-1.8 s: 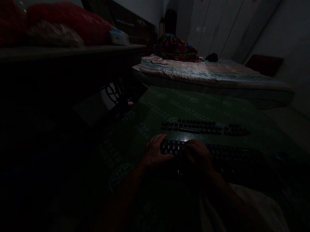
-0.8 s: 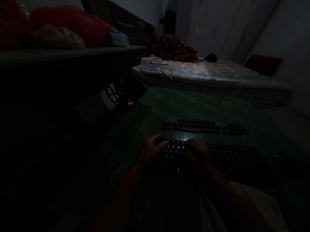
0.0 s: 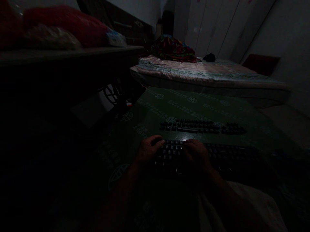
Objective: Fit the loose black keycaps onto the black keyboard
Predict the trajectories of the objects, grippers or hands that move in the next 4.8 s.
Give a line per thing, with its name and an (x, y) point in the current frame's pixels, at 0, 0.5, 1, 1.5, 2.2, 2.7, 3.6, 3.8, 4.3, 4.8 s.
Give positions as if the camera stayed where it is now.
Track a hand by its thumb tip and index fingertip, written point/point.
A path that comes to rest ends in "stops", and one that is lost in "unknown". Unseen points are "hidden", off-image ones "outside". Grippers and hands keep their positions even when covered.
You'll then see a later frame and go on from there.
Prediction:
left hand: (165, 141)/(163, 139) (164, 141)/(163, 139) (164, 141)/(163, 139) (164, 141)/(163, 139) (164, 141)/(163, 140) (163, 141)/(164, 139) (166, 146)/(166, 143) (166, 147)/(167, 144) (166, 152)/(166, 147) (166, 153)/(165, 150)
right hand: (184, 147)/(182, 150) (184, 147)/(183, 150) (184, 147)/(182, 150) (184, 147)/(183, 150) (184, 147)/(182, 150) (184, 147)/(183, 151) (183, 147)/(182, 151) (183, 147)/(182, 152) (182, 151)/(180, 153) (181, 153)/(179, 153)

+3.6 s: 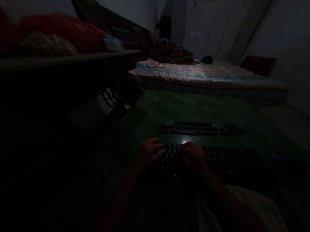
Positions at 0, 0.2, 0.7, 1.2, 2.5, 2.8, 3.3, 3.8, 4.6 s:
left hand: (164, 150)/(165, 147) (164, 151)/(165, 147) (165, 156)/(164, 151) (165, 157)/(164, 154) (165, 159)/(165, 152) (165, 158)/(165, 153) (166, 159)/(165, 151) (165, 158)/(164, 150) (161, 151)/(160, 144)
right hand: (182, 150)/(181, 155) (182, 151)/(181, 155) (181, 155)/(179, 157) (180, 157)/(178, 156) (180, 160)/(178, 159) (180, 159)/(179, 157) (180, 160)/(178, 158) (181, 156)/(178, 158) (180, 150)/(179, 154)

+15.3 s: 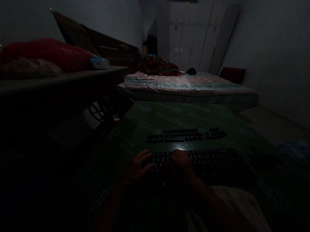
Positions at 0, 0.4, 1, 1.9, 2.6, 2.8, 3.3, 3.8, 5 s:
right hand: (170, 159)/(170, 163) (170, 159)/(170, 165) (169, 159)/(170, 163) (169, 132)/(168, 132) (166, 130)/(167, 130) (164, 138)/(164, 137) (166, 172)/(164, 170) (166, 174)/(164, 172) (161, 179)/(160, 176)

